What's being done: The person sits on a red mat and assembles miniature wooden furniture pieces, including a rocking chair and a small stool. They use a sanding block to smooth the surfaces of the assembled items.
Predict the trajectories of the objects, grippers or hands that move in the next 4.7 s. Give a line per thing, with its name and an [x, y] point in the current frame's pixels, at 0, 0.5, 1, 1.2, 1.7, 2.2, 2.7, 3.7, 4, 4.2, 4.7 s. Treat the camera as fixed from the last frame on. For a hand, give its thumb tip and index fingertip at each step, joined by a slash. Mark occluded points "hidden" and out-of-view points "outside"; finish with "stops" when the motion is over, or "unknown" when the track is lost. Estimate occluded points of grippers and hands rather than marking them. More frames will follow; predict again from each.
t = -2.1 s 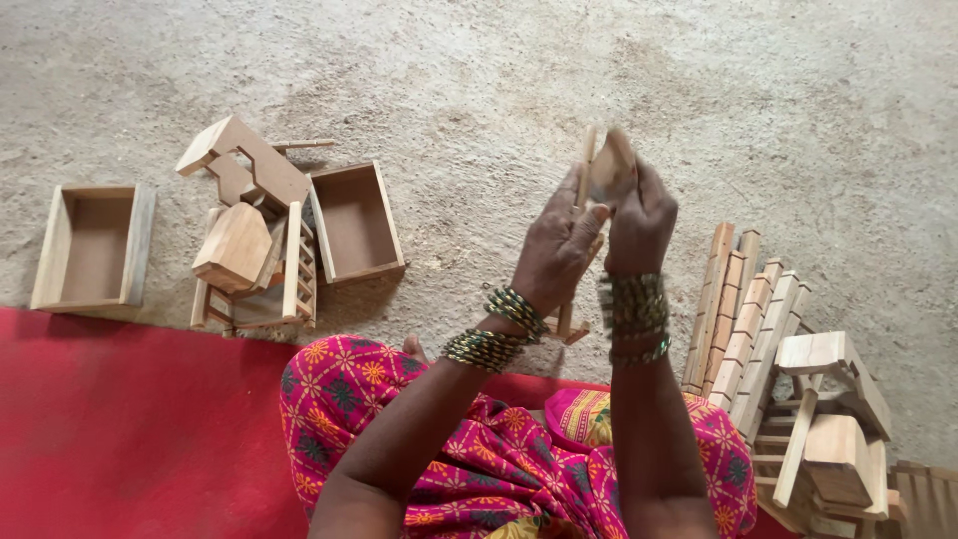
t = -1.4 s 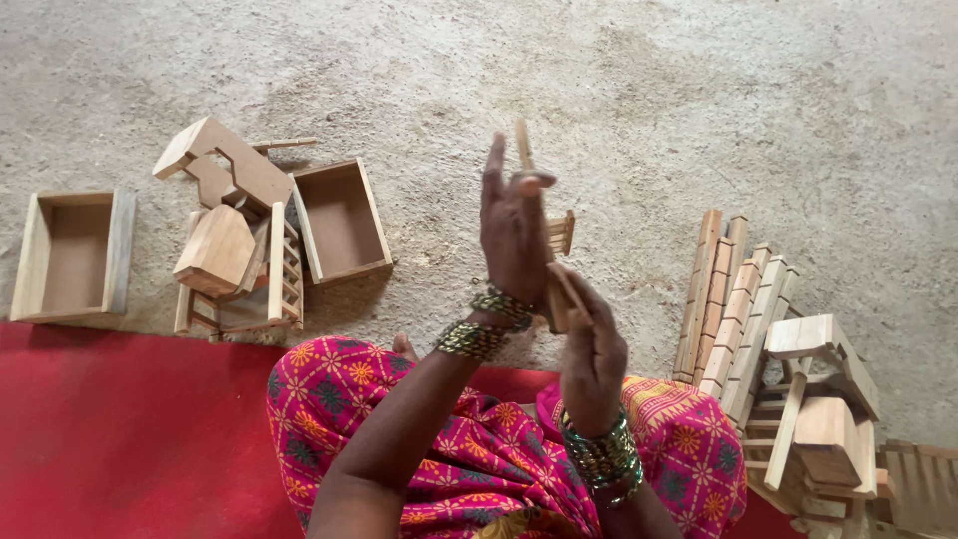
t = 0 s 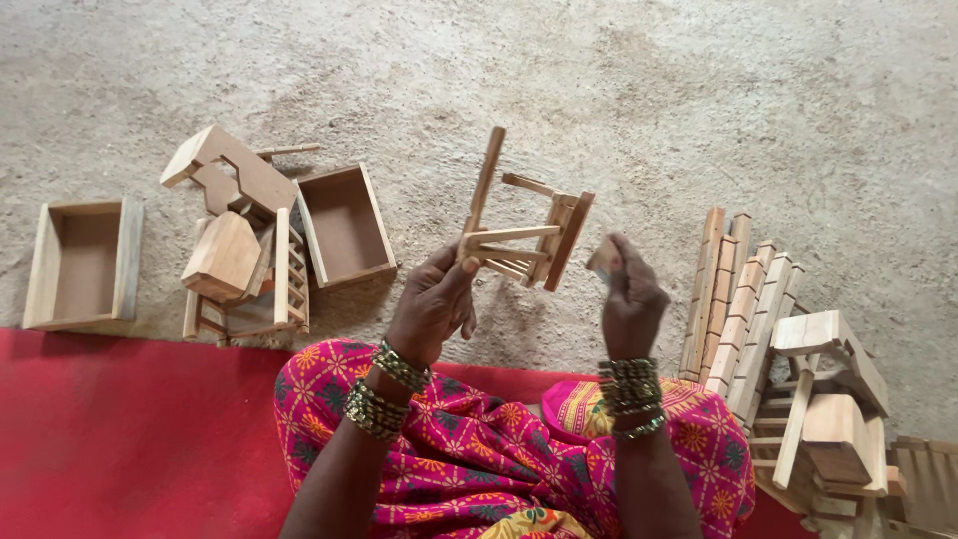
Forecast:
wooden toy cart with railings and T-shaped yoke: [524, 237] [522, 241] [498, 241] [488, 243] [490, 249] [489, 248] [496, 246] [493, 247] [497, 248] [498, 251] [508, 252]
small piece of sandpaper: [603, 259] [531, 246] [466, 273] [530, 236] [516, 235] [511, 227] [477, 279] [569, 278] [559, 215] [552, 255] [557, 267]
left hand: [469, 258]/[490, 244] [445, 279]/[467, 266] [370, 284]/[395, 277] [353, 283]/[369, 279] [362, 292]/[383, 284] [363, 286]/[380, 290] [368, 290]/[385, 282] [364, 287]/[372, 289] [367, 288]/[375, 286] [369, 288]/[376, 280] [387, 303]/[394, 290]
right hand: [621, 257]/[621, 235] [538, 257]/[530, 229] [482, 279]/[463, 259] [534, 244]/[535, 230] [516, 237]/[516, 235] [507, 236]/[506, 227] [493, 284]/[480, 278] [582, 281]/[577, 277] [568, 215]/[564, 209] [555, 253]/[550, 245] [550, 273]/[562, 256]

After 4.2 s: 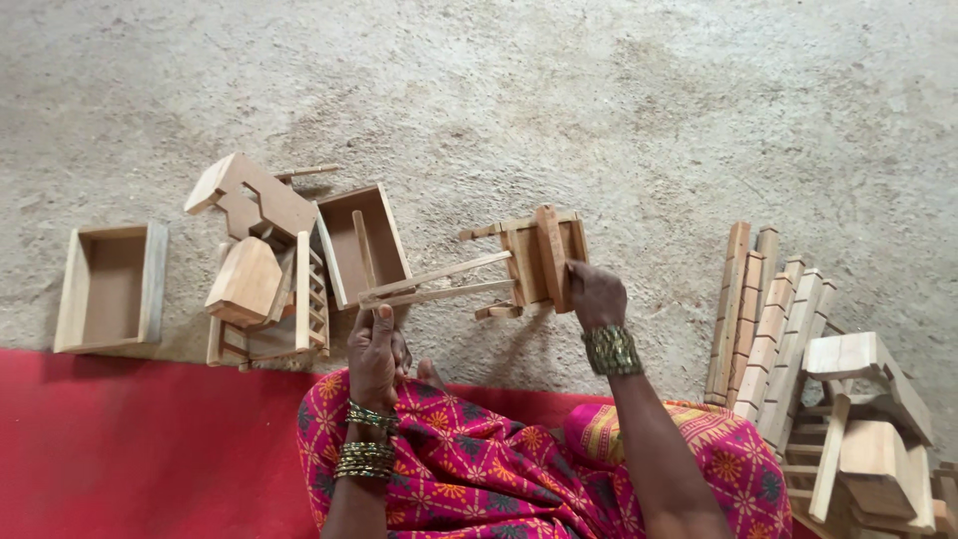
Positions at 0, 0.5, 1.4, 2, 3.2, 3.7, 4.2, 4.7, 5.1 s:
wooden toy cart with railings and T-shaped yoke: [516, 268] [526, 268] [526, 286] [540, 311] [533, 314] [537, 310] [526, 310] stops
small piece of sandpaper: [570, 269] [575, 281] hidden hidden [628, 297] [611, 298] [590, 298] [509, 335] [516, 286]
left hand: [387, 307]/[394, 298] [406, 323]/[412, 308] [484, 309]/[466, 278] [496, 327]/[496, 327] [498, 339]/[487, 312] [504, 335]/[499, 317] [506, 332]/[486, 307] [493, 313]/[491, 313] [494, 315]/[490, 307]
right hand: [573, 267]/[568, 258] [568, 287]/[580, 270] [568, 312]/[561, 315] [582, 315]/[582, 296] [624, 308]/[622, 287] [584, 329]/[585, 305] [600, 300]/[598, 276] [514, 339]/[498, 339] [521, 309]/[509, 287]

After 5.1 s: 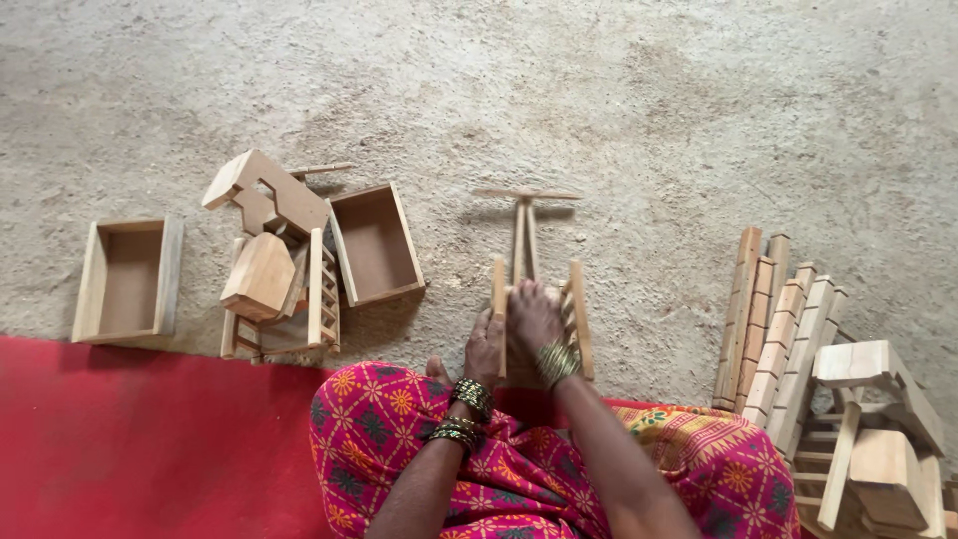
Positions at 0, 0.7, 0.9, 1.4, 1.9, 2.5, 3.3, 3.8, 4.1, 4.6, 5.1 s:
wooden toy cart with railings and T-shaped yoke: [531, 311] [530, 308] [526, 306] [535, 306] [530, 298] [551, 271] [559, 283] [565, 284] stops
small piece of sandpaper: [524, 287] [509, 299] hidden hidden hidden [538, 268] [586, 242] [555, 323] [566, 356] [618, 247] [592, 327]
left hand: [501, 315]/[498, 307] [467, 323]/[472, 325] [485, 329]/[498, 337] [496, 323]/[506, 324] [495, 315]/[513, 319] [541, 347]/[531, 322] [558, 354]/[537, 328] [554, 354]/[539, 331] [550, 351]/[533, 327] [549, 353]/[530, 328] [560, 349]/[529, 325]
right hand: [529, 310]/[516, 288] [505, 298]/[513, 293] [516, 278]/[520, 293] [510, 346]/[511, 342] [525, 360]/[518, 363] [533, 281]/[535, 267] [596, 255]/[584, 236] [560, 343]/[552, 321] [593, 366]/[569, 348] [627, 255]/[618, 243] [605, 357]/[591, 331]

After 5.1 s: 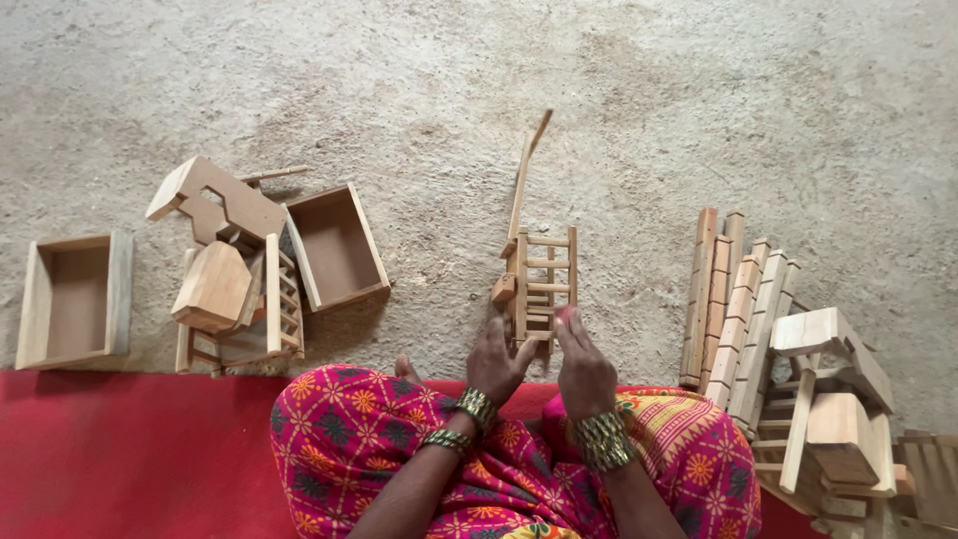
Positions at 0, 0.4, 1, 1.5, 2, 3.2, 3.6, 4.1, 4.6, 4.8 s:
wooden toy cart with railings and T-shaped yoke: [536, 279] [529, 275] [478, 270] [492, 279] [525, 297] [487, 275] [497, 279] [506, 285] [516, 293] [529, 304]
small piece of sandpaper: [563, 316] [548, 335] [595, 327] [612, 307] [516, 287] [514, 345] [536, 333] [536, 336] [565, 312] [612, 268]
left hand: [533, 340]/[502, 319] [514, 328]/[501, 332] [460, 311]/[471, 316] [476, 319]/[486, 314] [502, 350]/[508, 333] [490, 326]/[487, 312] [500, 331]/[497, 318] [492, 336]/[496, 317] [489, 334]/[493, 315] [500, 345]/[506, 324]
right hand: [577, 345]/[562, 320] [560, 369]/[542, 339] [608, 337]/[603, 309] [622, 319]/[629, 290] [519, 305]/[511, 285] [524, 340]/[514, 323] [534, 336]/[527, 319] [539, 326]/[528, 323] [578, 320]/[573, 310] [629, 287]/[639, 271]

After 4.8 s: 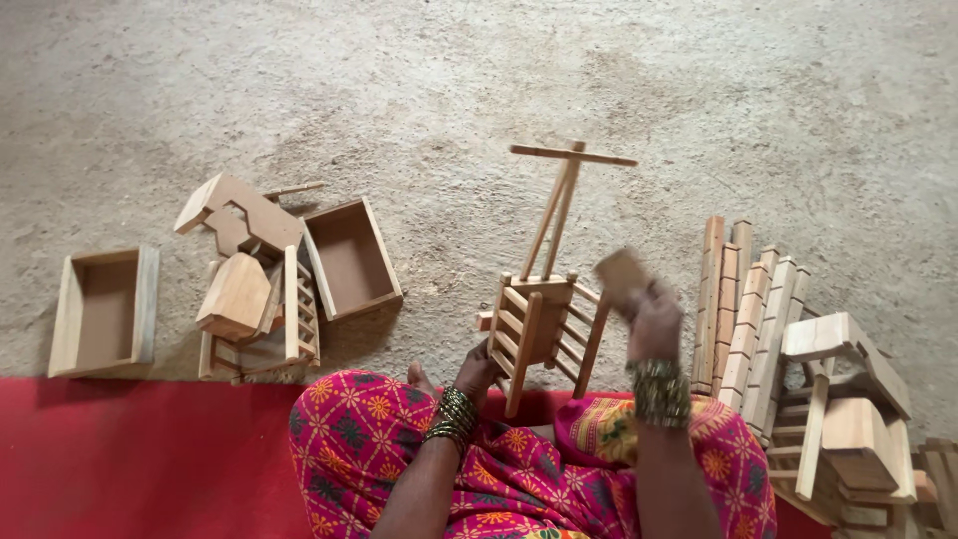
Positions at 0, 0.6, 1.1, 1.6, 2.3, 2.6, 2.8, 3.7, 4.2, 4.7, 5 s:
wooden toy cart with railings and T-shaped yoke: [539, 314] [566, 323] [551, 323] [542, 320] [535, 312] [524, 315] [537, 324] [528, 318] [531, 315] [424, 241] [369, 251]
small piece of sandpaper: [621, 277] [450, 250] [539, 275] [525, 280] [539, 293] [550, 268] [538, 284] [531, 293] [532, 373] [540, 367] [532, 368]
left hand: [511, 356]/[517, 335] [522, 359]/[526, 339] [517, 358]/[522, 343] [511, 360]/[517, 344] [506, 356]/[511, 331] [500, 356]/[503, 334] [511, 363]/[518, 348] [504, 340]/[508, 332] [501, 341]/[498, 324] [402, 282]/[407, 279] [341, 270]/[354, 277]
right hand: [639, 296]/[648, 280] [470, 259]/[452, 236] [572, 287]/[543, 280] [537, 293]/[528, 277] [538, 298]/[533, 292] [553, 282]/[545, 277] [539, 291]/[533, 282] [524, 318]/[523, 290] [527, 403]/[526, 379] [553, 369]/[540, 354] [543, 371]/[532, 356]

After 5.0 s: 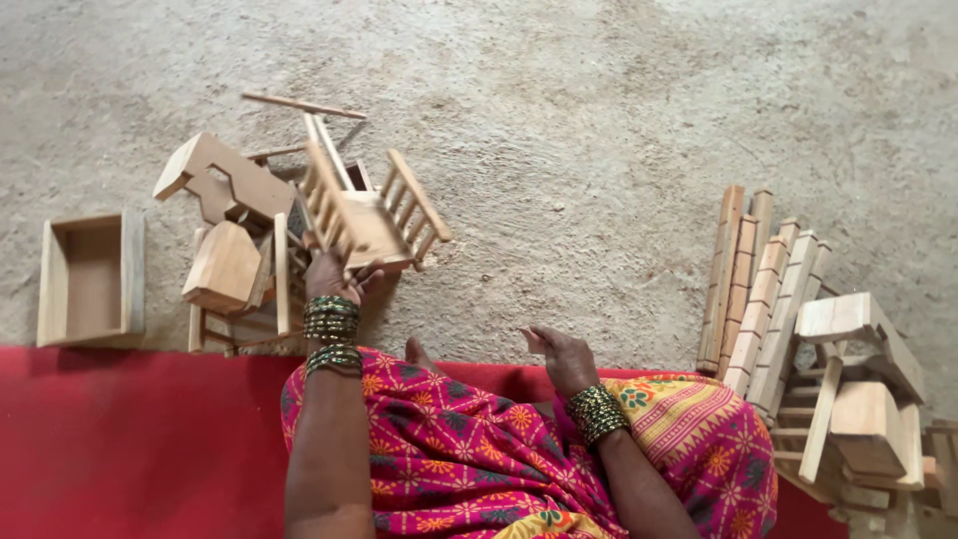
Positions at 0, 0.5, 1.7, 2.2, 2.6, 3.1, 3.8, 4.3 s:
wooden toy cart with railings and T-shaped yoke: [365, 217] [337, 236] stops
small piece of sandpaper: [533, 338] [581, 306] [773, 349] [819, 351] [869, 390] [858, 399] [895, 373] [624, 298]
wooden toy tractor body: [859, 374] [859, 374] [859, 374] [859, 374] [852, 373] [846, 368] [901, 387] [610, 279]
left hand: [337, 236]/[351, 243] [271, 281]/[275, 292] [779, 375]/[752, 349] [772, 361]/[739, 348] [823, 406]/[782, 390] [815, 393]/[778, 390] [832, 381]/[819, 367] [599, 315]/[606, 297]
right hand: [544, 341]/[534, 326] [595, 304]/[584, 297] [787, 342]/[797, 342] [852, 364]/[843, 366] [880, 391]/[889, 394] [866, 411]/[877, 412] [931, 405]/[923, 399] [646, 297]/[644, 292]

